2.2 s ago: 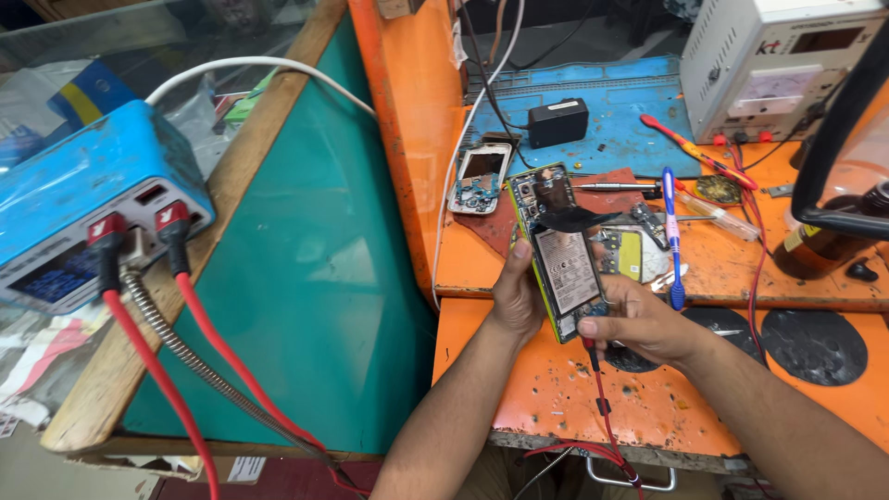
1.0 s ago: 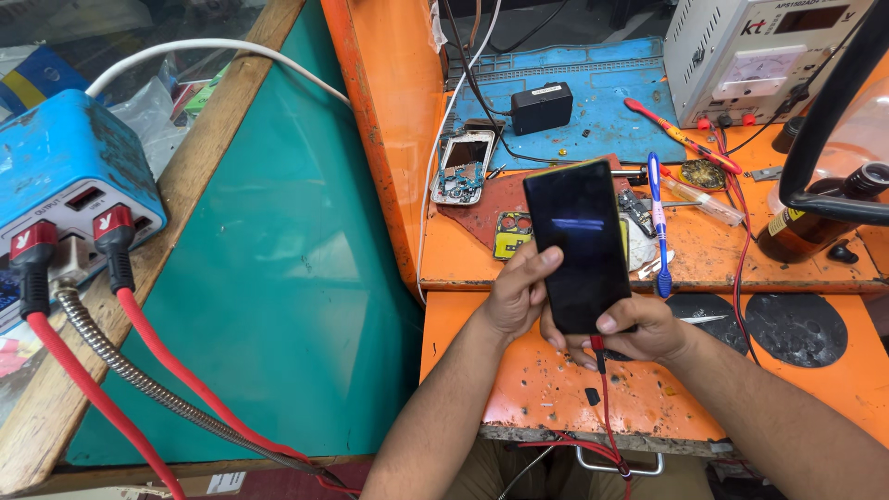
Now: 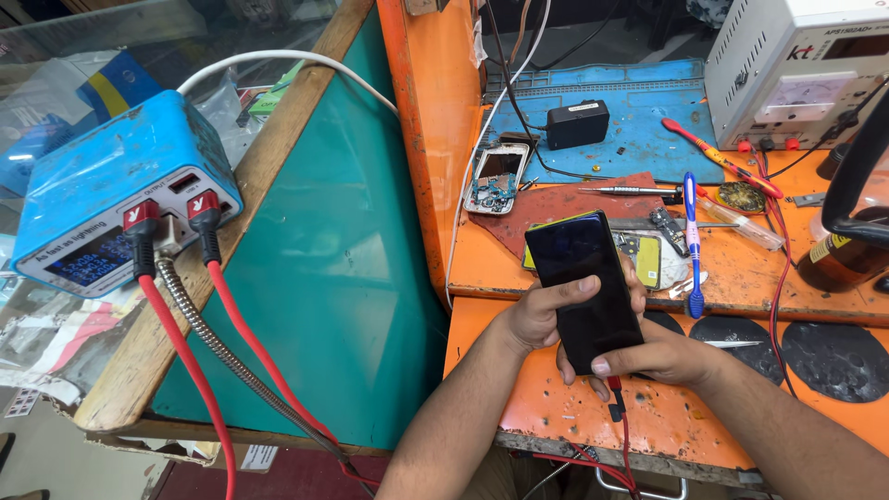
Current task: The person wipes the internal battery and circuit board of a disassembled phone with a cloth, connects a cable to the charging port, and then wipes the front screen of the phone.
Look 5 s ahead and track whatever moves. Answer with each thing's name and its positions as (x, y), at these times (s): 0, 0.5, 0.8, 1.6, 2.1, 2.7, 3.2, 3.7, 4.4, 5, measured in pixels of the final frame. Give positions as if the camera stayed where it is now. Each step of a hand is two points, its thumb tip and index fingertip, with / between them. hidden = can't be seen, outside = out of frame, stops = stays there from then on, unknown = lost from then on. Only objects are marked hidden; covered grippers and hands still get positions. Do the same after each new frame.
opened yellow-edged smartphone: (585, 292) (584, 292) (584, 293) (590, 291) (596, 270) (588, 278) (607, 294) (612, 297) (629, 299) (634, 302)
red charging cable: (624, 419) (621, 422) (620, 423) (624, 420) (626, 401) (611, 410) (607, 421) (602, 414) (621, 401) (621, 401)
left hand: (592, 282)/(624, 280) (589, 282)/(623, 282) (586, 280)/(624, 282) (588, 273)/(631, 278) (610, 282)/(597, 209) (574, 289)/(623, 253) (587, 307)/(642, 284) (603, 306)/(658, 284) (614, 293)/(644, 287) (623, 317)/(645, 307)
right hand: (598, 368)/(574, 366) (596, 373)/(572, 367) (595, 373)/(573, 369) (602, 368)/(574, 366) (616, 298)/(596, 297) (627, 296)/(622, 270) (639, 272)/(634, 236) (648, 271)/(646, 247) (671, 268)/(660, 259) (695, 270)/(667, 263)

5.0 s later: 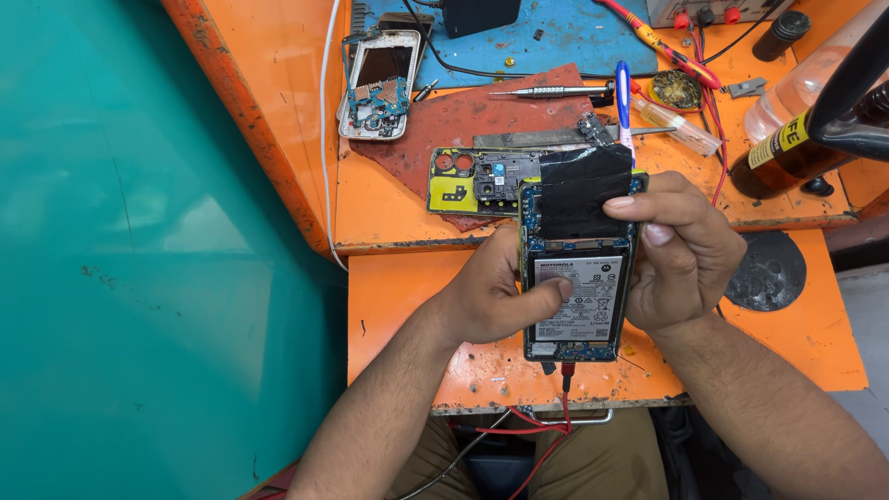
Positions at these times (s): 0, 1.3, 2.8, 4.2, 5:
left hand: (563, 288)/(591, 272) (581, 280)/(599, 262) (579, 285)/(595, 266) (568, 281)/(591, 257) (564, 281)/(588, 258)
right hand: (657, 223)/(621, 214) (649, 216)/(613, 198) (732, 247)/(643, 173) (614, 232)/(600, 251) (618, 245)/(601, 258)

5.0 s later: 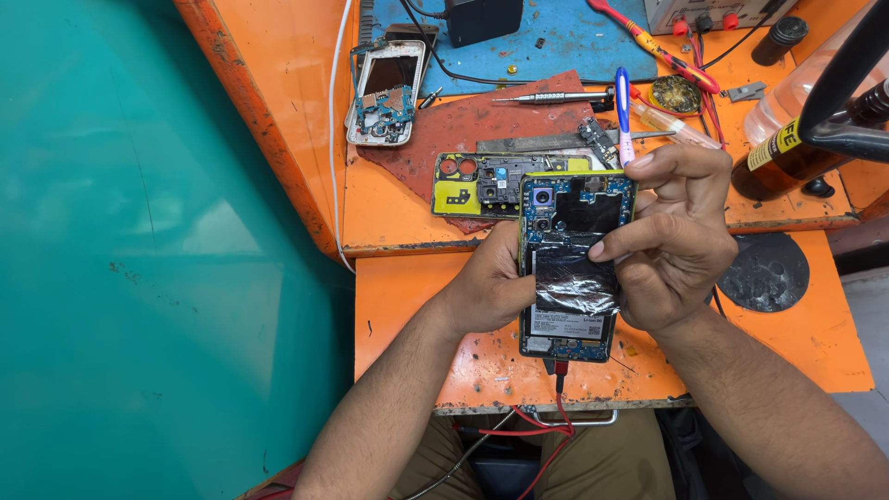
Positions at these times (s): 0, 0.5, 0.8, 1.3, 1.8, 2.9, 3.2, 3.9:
left hand: (566, 277)/(589, 255) (571, 278)/(589, 258) (570, 276)/(592, 253) (571, 276)/(592, 255) (565, 268)/(584, 249) (572, 261)/(582, 245) stops
right hand: (618, 242)/(601, 254) (616, 239)/(604, 254) (619, 238)/(605, 252) (617, 237)/(606, 247) (609, 242)/(600, 224) (610, 199)/(620, 191) (614, 188)/(621, 188) (615, 192)/(620, 194)

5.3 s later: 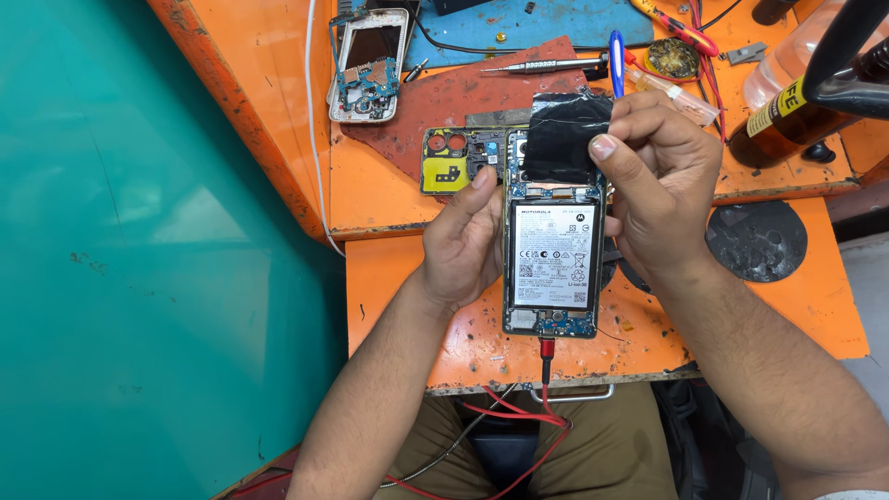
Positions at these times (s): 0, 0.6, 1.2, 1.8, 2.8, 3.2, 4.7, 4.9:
opened yellow-edged smartphone: (554, 236) (527, 213) (505, 217) (502, 255) (490, 245) (483, 257) (495, 248) (486, 245)
grey checkered cloth: hidden hidden hidden (762, 377) (499, 335) (488, 356) (528, 346) (530, 357)
red charging cable: (545, 393) (521, 371) (510, 385) (538, 399) (479, 466) (461, 469) (480, 460) (481, 460)
left hand: (479, 170)/(575, 184) (451, 137)/(575, 166) (436, 138)/(564, 159) (423, 207)/(546, 195) (462, 215)/(531, 236) (468, 226)/(533, 229) (454, 209)/(540, 222) (446, 201)/(526, 213)
right hand: (601, 143)/(606, 148) (606, 128)/(621, 107) (638, 397)/(664, 404) (737, 360)/(771, 363) (447, 353)/(462, 291) (414, 418)/(457, 307) (425, 379)/(472, 270) (423, 391)/(497, 279)

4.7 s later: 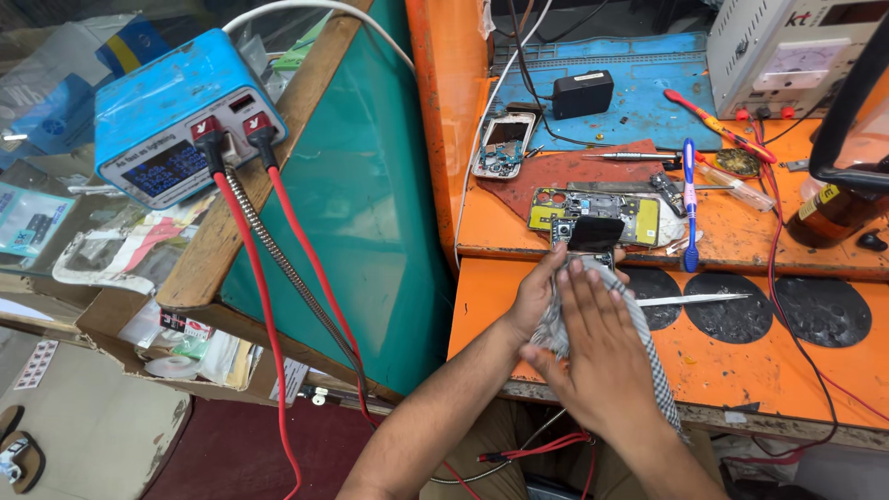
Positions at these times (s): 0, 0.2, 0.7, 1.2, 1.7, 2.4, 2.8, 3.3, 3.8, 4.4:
opened yellow-edged smartphone: (583, 275) (576, 274) (580, 278) (584, 277) (579, 290) (592, 283) (588, 297) stops
grey checkered cloth: (608, 333) (610, 337) (615, 349) (632, 346) (617, 387) (593, 325) (616, 314) (639, 323) (637, 338) (638, 365)
red charging cable: (556, 444) (555, 449) (549, 452) (562, 451) (582, 403) (594, 407) (585, 406) (584, 412) (585, 420) (584, 409)
left hand: (557, 243)/(619, 260) (550, 240)/(609, 255) (558, 244)/(613, 262) (583, 259)/(614, 265) (564, 249)/(617, 254) (598, 293)/(622, 259) (555, 251)/(611, 256) (530, 252)/(612, 272) (515, 258)/(607, 268) (515, 252)/(611, 268)
right hand: (527, 350)/(570, 276) (527, 354)/(589, 281) (520, 368)/(578, 288) (534, 344)/(581, 278) (615, 371)/(601, 338) (591, 313)/(603, 294) (605, 321)/(603, 281) (592, 318)/(590, 275) (592, 346)/(579, 306) (598, 384)/(572, 353)

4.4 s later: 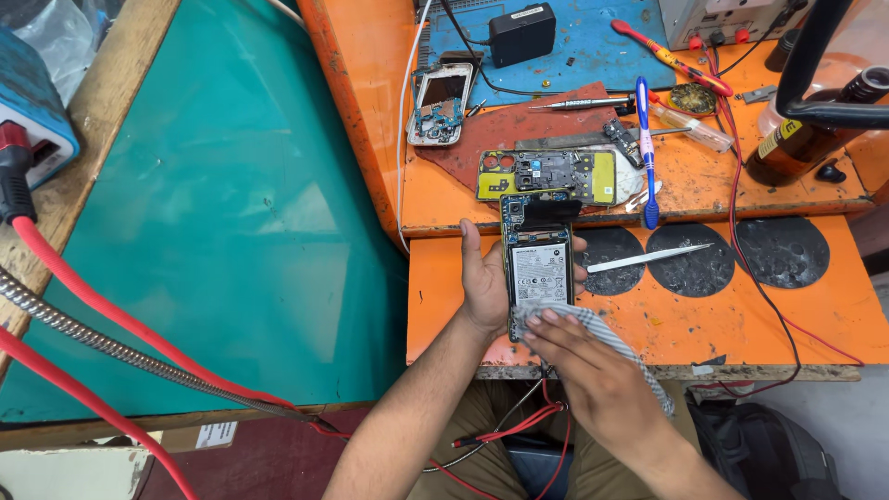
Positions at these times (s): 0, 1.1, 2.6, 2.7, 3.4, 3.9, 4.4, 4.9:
grey checkered cloth: (600, 340) (576, 429) (604, 390) (603, 393) (603, 393) (603, 394) (599, 387) (596, 386)
red charging cable: (546, 393) (548, 379) (547, 371) (549, 371) (552, 373) (553, 373) (555, 366) (553, 361)
left hand: (458, 224)/(567, 232) (476, 213)/(566, 223) (483, 225)/(569, 230) (484, 227)/(569, 230) (488, 228)/(571, 238) (489, 232)/(571, 238) (480, 241)/(564, 226) (484, 247)/(564, 215)
right hand: (559, 364)/(529, 335) (562, 467)/(549, 444) (565, 334)/(560, 326) (566, 334)/(563, 327) (566, 335)/(561, 320) (567, 341)/(562, 321) (566, 335)/(562, 305) (566, 334)/(562, 307)

